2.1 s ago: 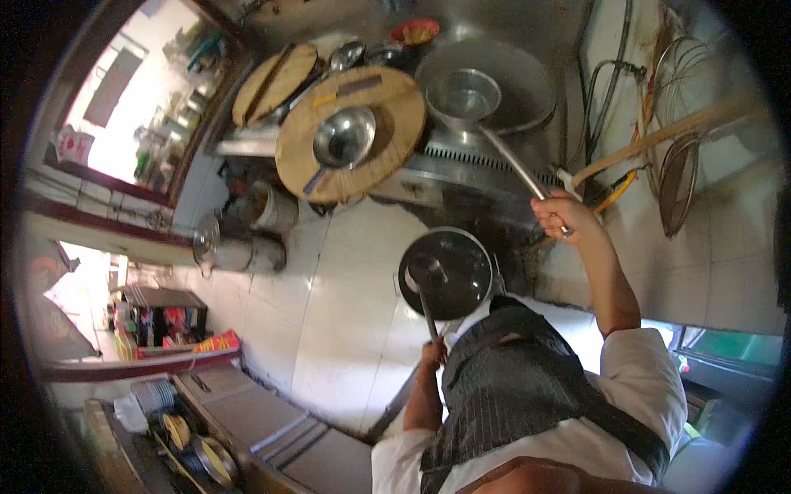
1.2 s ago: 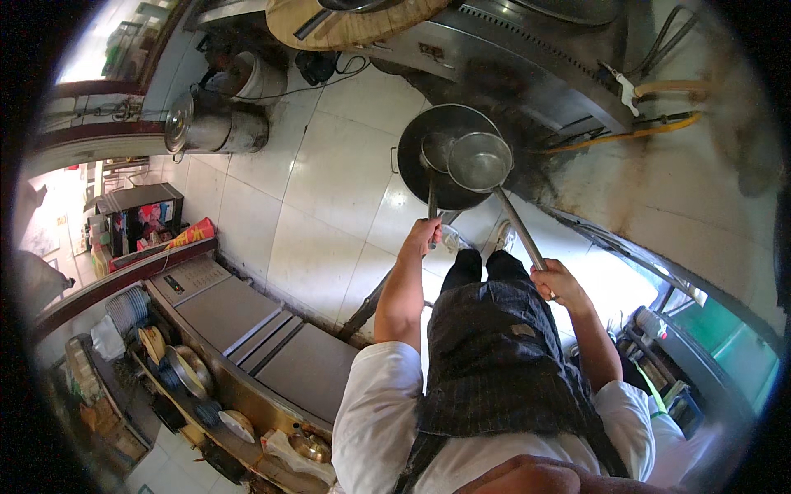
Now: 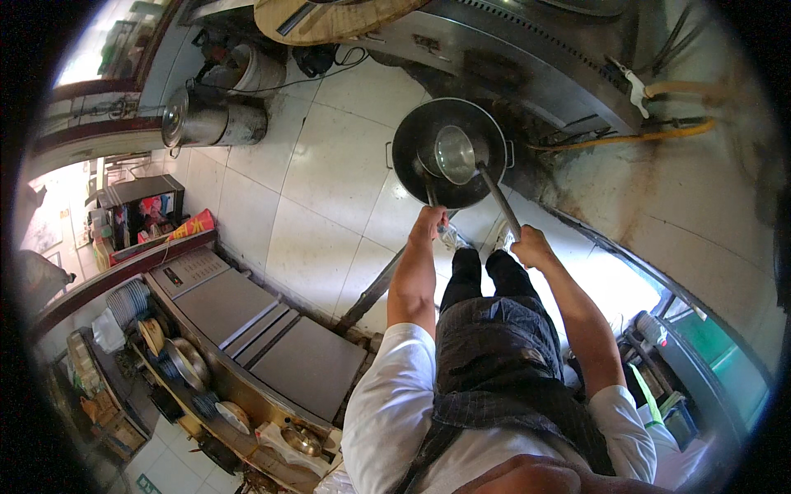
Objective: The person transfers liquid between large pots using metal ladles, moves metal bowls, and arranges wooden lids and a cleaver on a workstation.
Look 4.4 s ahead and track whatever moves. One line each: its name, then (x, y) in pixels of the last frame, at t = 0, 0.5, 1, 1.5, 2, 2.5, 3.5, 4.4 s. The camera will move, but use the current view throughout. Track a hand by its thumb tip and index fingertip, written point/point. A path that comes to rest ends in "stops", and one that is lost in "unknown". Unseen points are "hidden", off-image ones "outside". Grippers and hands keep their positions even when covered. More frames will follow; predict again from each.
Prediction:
large long-handled aluminium ladle: (462, 159) (453, 149) (459, 136) (474, 129) outside outside outside outside
small long-handled steel ladle: (428, 162) (434, 155) (429, 153) (423, 155) (430, 162) (423, 167) (417, 140) outside
left hand: (445, 209)/(445, 218) (452, 196)/(451, 204) (451, 199)/(452, 206) (436, 229)/(428, 225) (423, 238)/(418, 234) (434, 246)/(428, 246) (443, 233)/(437, 241) (427, 107)/(415, 91)
right hand: (517, 246)/(520, 244) (508, 238)/(516, 227) (526, 246)/(530, 232) (539, 257)/(545, 245) (592, 172)/(605, 165) (597, 8)/(599, 14) outside/(539, 3) (621, 64)/(626, 70)

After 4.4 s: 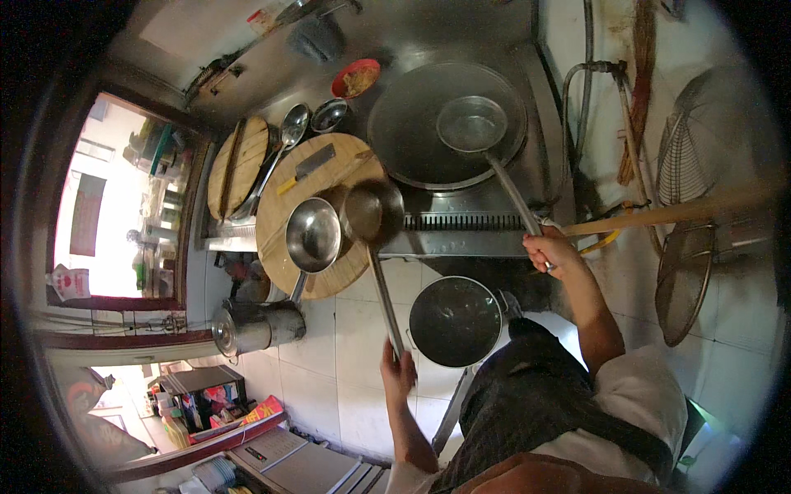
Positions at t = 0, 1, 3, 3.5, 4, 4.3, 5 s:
large long-handled aluminium ladle: (477, 133) (495, 149) (464, 358) (480, 329) (454, 311) (448, 324) (448, 123)
small long-handled steel ladle: (372, 222) (417, 126) (403, 365) (407, 361) (406, 357) (406, 355) (418, 338)
left hand: (408, 350)/(398, 337) (416, 197)/(417, 200) (437, 452)/(422, 445) (451, 437)/(436, 429) (446, 430)/(436, 422) (443, 428)/(431, 420) (441, 418)/(431, 407)
right hand: (525, 240)/(531, 242) (552, 271)/(553, 267) (536, 399)/(539, 400) (538, 375)/(542, 370) (547, 387)/(551, 374) (544, 396)/(547, 387) (510, 195)/(518, 189)

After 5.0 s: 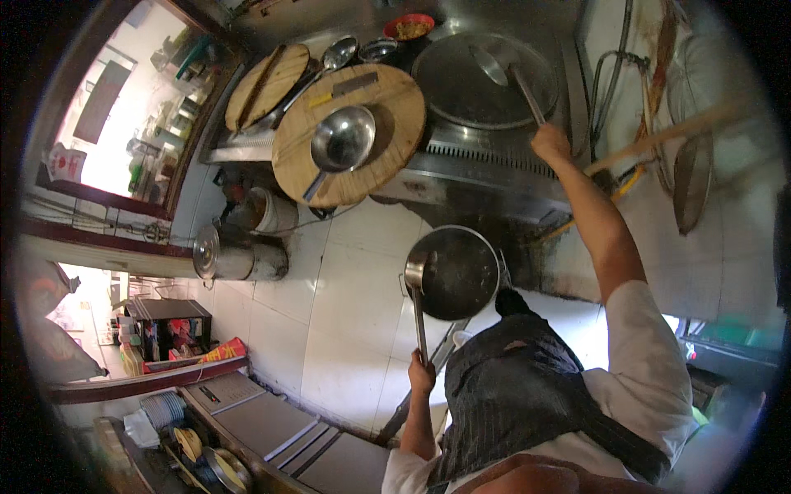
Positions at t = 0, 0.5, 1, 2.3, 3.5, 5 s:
large long-handled aluminium ladle: (498, 67) (504, 90) (470, 90) (526, 56) (487, 119) (471, 276)
small long-handled steel ladle: (419, 273) (419, 272) (412, 238) (473, 96) (433, 81) (399, 253)
left hand: (429, 364)/(419, 351) (454, 356)/(441, 349) (448, 342)/(431, 333) (466, 142)/(463, 138) (405, 214)/(399, 196) (420, 404)/(402, 391)
right hand: (540, 138)/(546, 137) (511, 127)/(512, 132) (482, 130)/(487, 131) (557, 144)/(559, 147) (557, 246)/(556, 243) (552, 367)/(552, 362)

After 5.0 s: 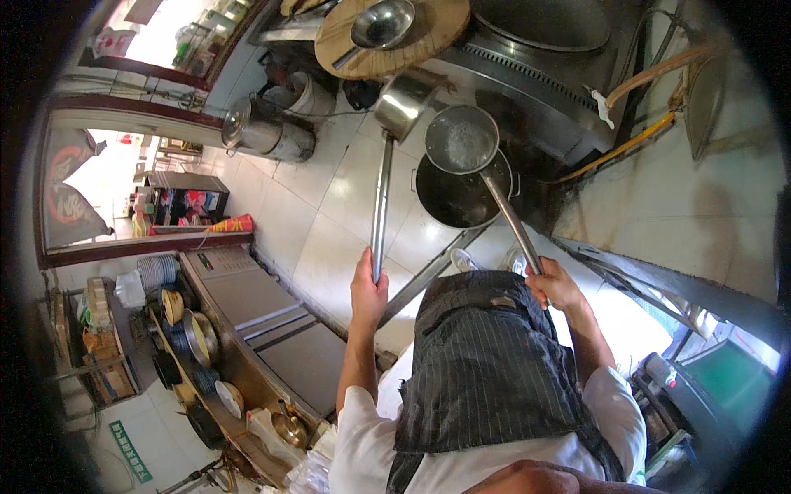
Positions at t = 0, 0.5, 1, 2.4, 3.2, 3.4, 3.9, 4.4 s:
large long-handled aluminium ladle: (467, 148) (485, 177) (497, 143) outside (526, 12) (530, 2) outside outside
small long-handled steel ladle: (402, 109) (394, 175) (409, 177) (435, 166) (423, 154) (424, 150) (444, 140) (437, 145)
left hand: (380, 271)/(366, 249) (403, 295)/(391, 278) (415, 285)/(405, 268) (420, 257)/(416, 243) (430, 241)/(418, 230) (425, 238)/(414, 229) (436, 229)/(426, 216) (435, 232)/(423, 220)
right hand: (529, 279)/(530, 275) (527, 261)/(530, 260) (545, 261)/(552, 249) (575, 53)/(579, 57) (539, 46)/(547, 49) (545, 50)/(553, 55) (563, 39)/(570, 44) (566, 41)/(571, 46)

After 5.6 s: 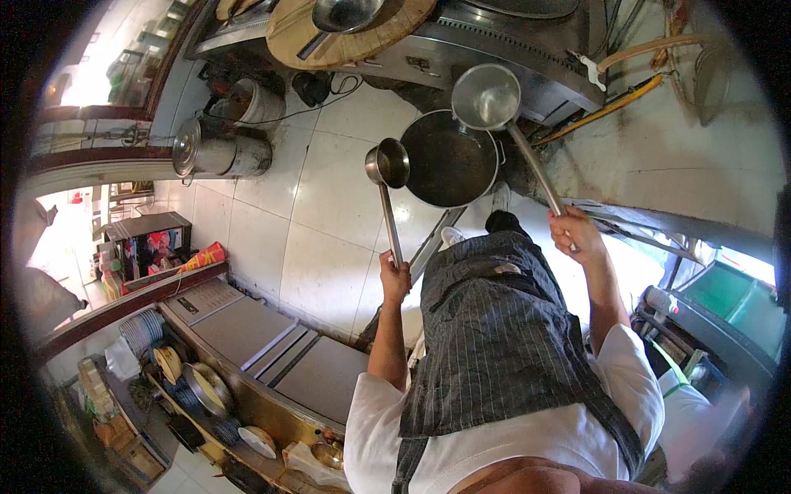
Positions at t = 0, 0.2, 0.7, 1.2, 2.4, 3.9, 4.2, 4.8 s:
large long-handled aluminium ladle: (492, 106) (493, 136) (509, 105) (481, 114) (478, 2) outside outside outside
small long-handled steel ladle: (387, 168) (385, 180) (402, 179) (403, 166) (380, 97) outside stops
left hand: (406, 264)/(394, 253) (403, 272)/(392, 262) (408, 272)/(397, 260) (409, 271)/(402, 254) (381, 249)/(380, 227) (271, 46)/(272, 39) (274, 42)/(277, 33) (276, 43)/(281, 35)
right hand: (554, 222)/(553, 217) (537, 241)/(539, 239) (557, 260)/(564, 250) (554, 268)/(561, 252) (508, 176)/(508, 171) (386, 59)/(393, 60) (340, 42)/(350, 41) (272, 21)/(276, 20)

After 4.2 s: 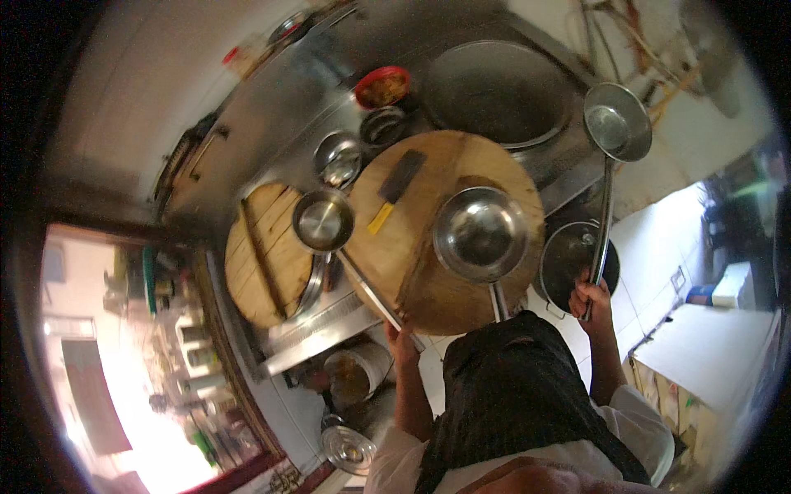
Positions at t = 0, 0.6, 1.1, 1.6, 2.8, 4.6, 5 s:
large long-handled aluminium ladle: (615, 132) (391, 163) (291, 215) (287, 221) (286, 220) (292, 216) (292, 225)
small long-handled steel ladle: (326, 227) (331, 225) (260, 256) (265, 248) stops
large round wooden lid: (442, 231) (442, 231) (442, 231) (442, 231) (440, 232) (515, 149) (503, 127)
cleaver with yellow handle: (397, 186) (397, 186) (397, 186) (397, 186) (397, 186) (465, 130) (459, 109)
steel bowl-shaped scoop with short handle: (481, 235) (481, 235) (481, 235) (481, 235) (481, 235) (555, 105) (539, 82)
left hand: (408, 322)/(397, 311) (412, 321)/(403, 309) (329, 307)/(328, 306) (318, 313)/(317, 314) (346, 287)/(346, 290) (358, 283)/(358, 287) (365, 292)/(362, 293)
right hand: (583, 286)/(585, 279) (453, 316)/(451, 310) (356, 303)/(363, 306) (313, 309)/(333, 322) (408, 262)/(419, 242) (531, 156)/(525, 148) (522, 127)/(520, 120)

